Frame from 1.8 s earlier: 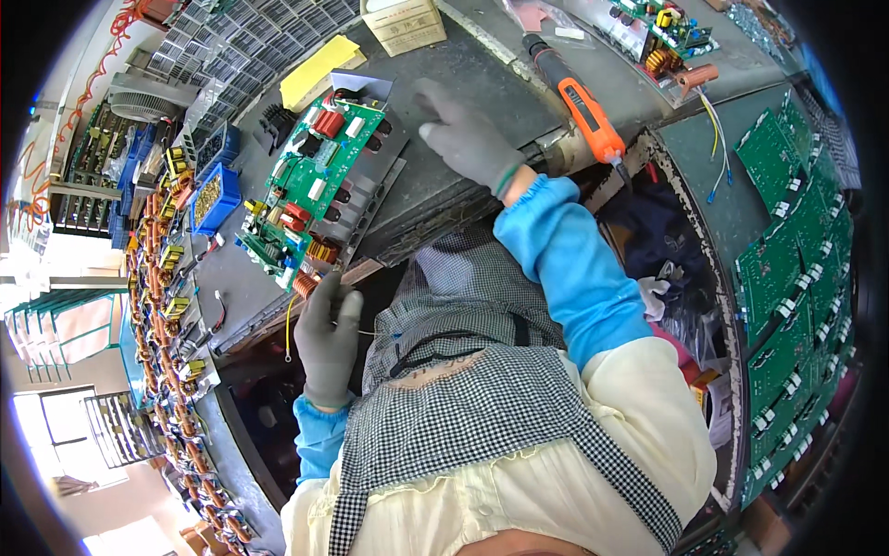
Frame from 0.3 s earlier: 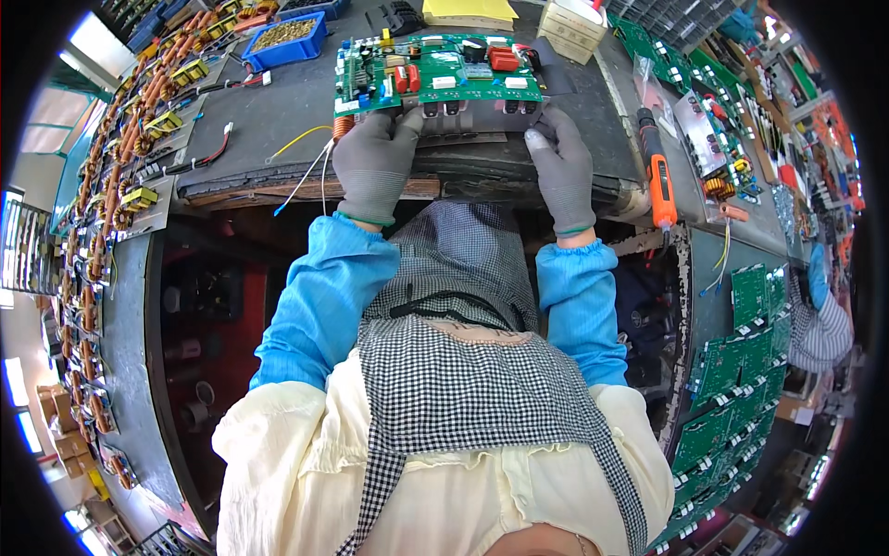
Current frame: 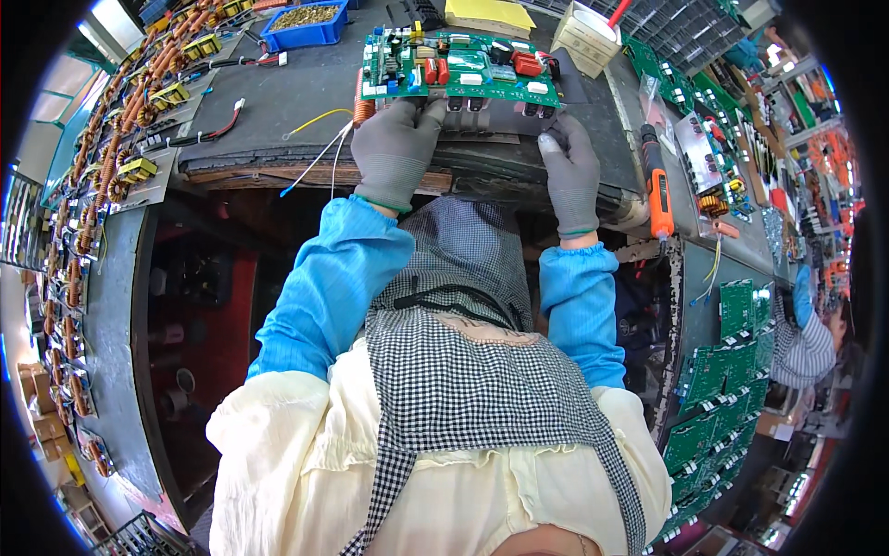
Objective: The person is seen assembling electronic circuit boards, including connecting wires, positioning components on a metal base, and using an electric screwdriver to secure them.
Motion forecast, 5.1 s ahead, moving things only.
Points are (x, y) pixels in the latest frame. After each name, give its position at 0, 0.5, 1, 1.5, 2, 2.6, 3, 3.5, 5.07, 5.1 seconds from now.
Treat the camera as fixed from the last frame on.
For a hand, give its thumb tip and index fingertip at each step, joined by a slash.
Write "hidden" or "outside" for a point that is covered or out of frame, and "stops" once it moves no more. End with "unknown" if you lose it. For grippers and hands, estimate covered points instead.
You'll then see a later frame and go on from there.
left hand: (439, 107)/(419, 117) (443, 107)/(422, 120) (436, 104)/(412, 116) (427, 103)/(411, 102) (437, 104)/(418, 105) (424, 105)/(407, 106) (413, 116)/(402, 102) (345, 134)/(345, 129) (347, 107)/(339, 113) (346, 107)/(338, 112)
right hand: (546, 140)/(557, 117) (546, 140)/(559, 116) (539, 140)/(556, 115) (535, 140)/(553, 115) (538, 140)/(557, 115) (534, 139)/(554, 115) (533, 138)/(551, 115) (522, 132)/(560, 114) (725, 234)/(715, 234) (723, 231)/(712, 232)

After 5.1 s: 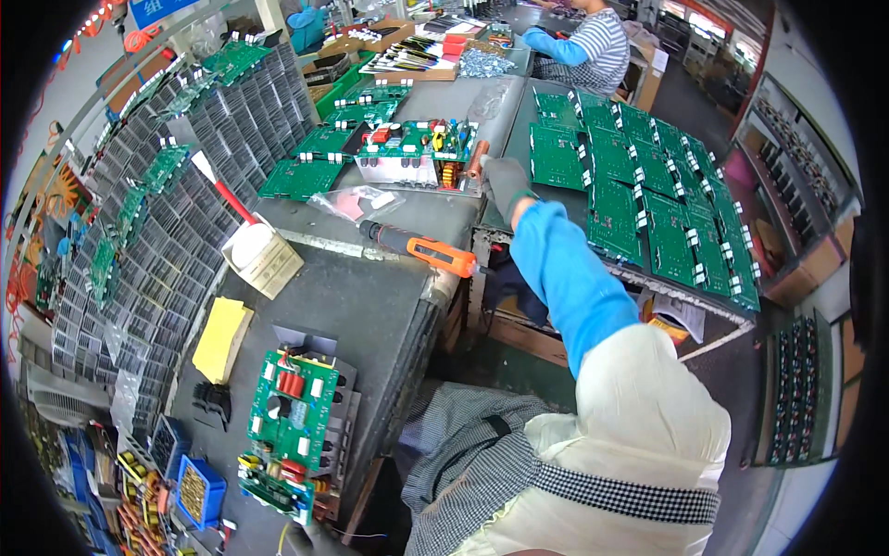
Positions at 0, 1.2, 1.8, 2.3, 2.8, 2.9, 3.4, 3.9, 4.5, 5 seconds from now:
green circuit board assembly with heat sinks: (417, 153) (461, 108) (484, 78) stops
left hand: (301, 516)/(300, 515) (302, 489)/(300, 491) (301, 468)/(300, 472) (300, 474)/(297, 478) (301, 516)/(299, 512) (302, 514)/(306, 509) (311, 513)/(311, 509) (305, 517)/(310, 513) (301, 518)/(310, 513) (297, 518)/(321, 519)
right hand: (482, 159)/(480, 171) (492, 129)/(499, 141) (507, 101)/(521, 101) (494, 108)/(504, 105) (429, 150)/(426, 144) (417, 164)/(417, 160) (420, 496)/(403, 484) (449, 476)/(429, 464) (464, 454)/(444, 436) (458, 439)/(444, 416)

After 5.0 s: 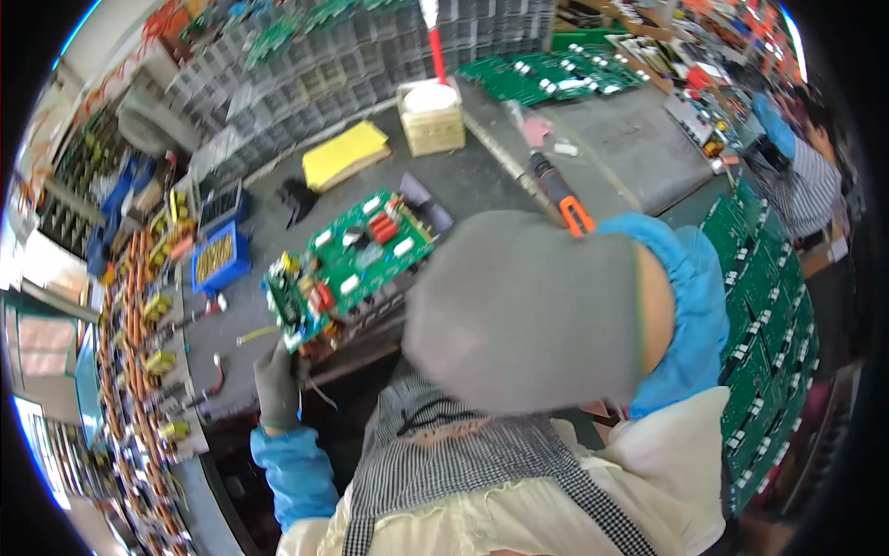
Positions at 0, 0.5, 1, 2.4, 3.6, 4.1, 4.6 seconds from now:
green circuit board assembly with heat sinks: (350, 267) (368, 271) (395, 257) (400, 246) (661, 162) (666, 144) (688, 136)
left hand: (281, 344)/(300, 360) (403, 387)/(416, 362) (400, 401)/(411, 377) (287, 194)/(320, 188) (574, 88)/(577, 106) (412, 160)/(439, 165) (286, 279)/(314, 268)
right hand: (491, 384)/(494, 355) (497, 398)/(505, 386) (494, 358)/(472, 355) (472, 335)/(477, 281) (646, 222)/(658, 219) (659, 175)/(671, 187) (674, 159)/(689, 177)

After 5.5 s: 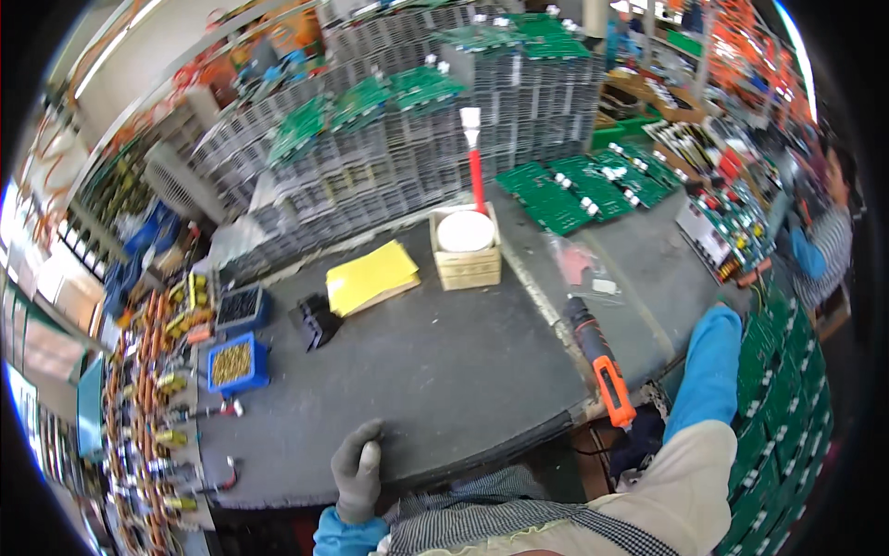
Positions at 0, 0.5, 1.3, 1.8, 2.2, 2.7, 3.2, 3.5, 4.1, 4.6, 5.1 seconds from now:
pair of aluminium heat sinks: hidden hidden hidden hidden hidden hidden hidden hidden (244, 211) (251, 201) (200, 285)
left hand: (374, 443)/(374, 426) (380, 437)/(381, 420) (395, 449)/(393, 429) (398, 450)/(394, 433) (408, 452)/(401, 434) (322, 361)/(317, 335) (253, 241)/(248, 211) (250, 227)/(251, 201) (240, 214)/(240, 196) (247, 210)/(233, 210) (188, 327)/(168, 298)
right hand: (736, 277)/(740, 288) (667, 297)/(677, 300) (658, 351)/(664, 349) (663, 353)/(663, 349) (676, 337)/(678, 334) (683, 305)/(686, 304) (686, 306)/(688, 303) (685, 312)/(688, 308) (685, 304)/(688, 302) (688, 311)/(691, 308) (678, 304)/(685, 299)

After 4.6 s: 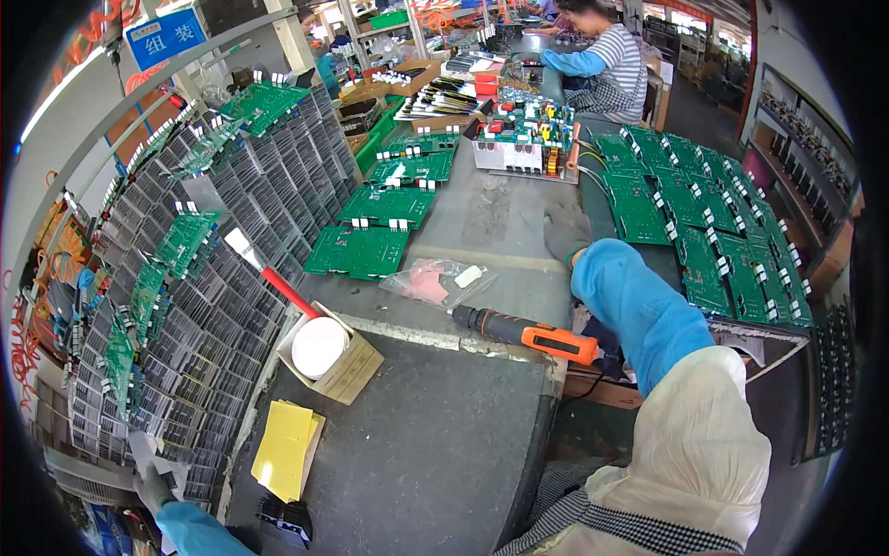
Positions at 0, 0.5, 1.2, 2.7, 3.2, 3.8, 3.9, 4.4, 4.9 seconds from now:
pair of aluminium heat sinks: (143, 453) outside outside (443, 518) (379, 499) (399, 514) stops
left hand: (147, 465)/(139, 473) outside outside (398, 549)/(376, 524) (389, 536)/(344, 535) (427, 554)/outside (427, 555)/outside unknown
right hand: (548, 221)/(549, 216) (536, 224)/(538, 215) (528, 222)/(531, 215) (517, 534)/(497, 468) (421, 494)/(392, 433) (468, 501)/(441, 463) (468, 494)/(441, 458) (475, 478)/(440, 449) (477, 484)/(445, 458)

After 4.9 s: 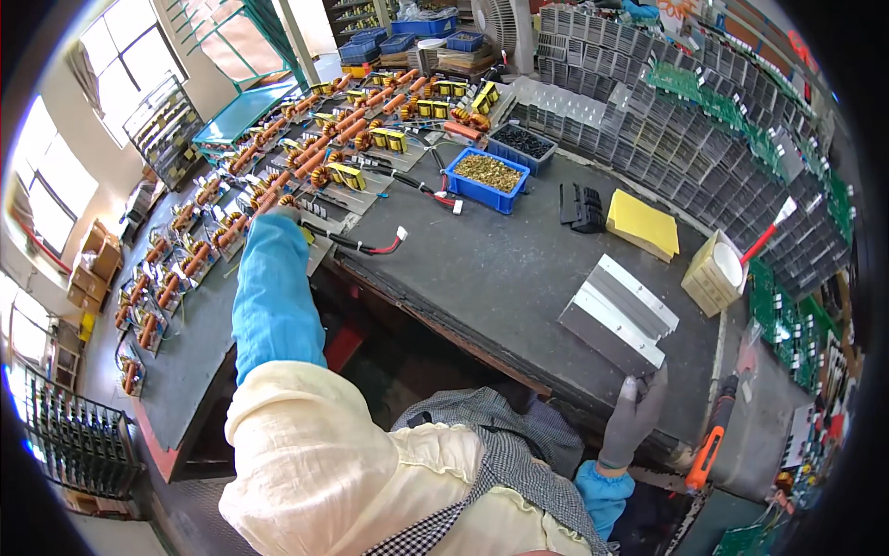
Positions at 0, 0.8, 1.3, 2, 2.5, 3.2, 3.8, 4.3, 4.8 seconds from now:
board with yellow transformers, copper coils and wires: (301, 236) (432, 266) (447, 271) (439, 271) (434, 265) stops
left hand: (298, 213)/(296, 217) (398, 262)/(422, 235) (445, 330)/(443, 299) (513, 316)/(503, 291) (496, 317)/(499, 304) (451, 323)/(447, 316) (474, 334)/(468, 291) (477, 328)/(485, 306) (497, 320)/(501, 315)
right hand: (633, 384)/(661, 360) (630, 383)/(659, 360) (628, 396)/(657, 379) (517, 306)/(515, 282) (503, 297)/(501, 275) (494, 307)/(506, 270) (498, 302)/(508, 271) (495, 294)/(503, 265) (501, 281)/(503, 271)

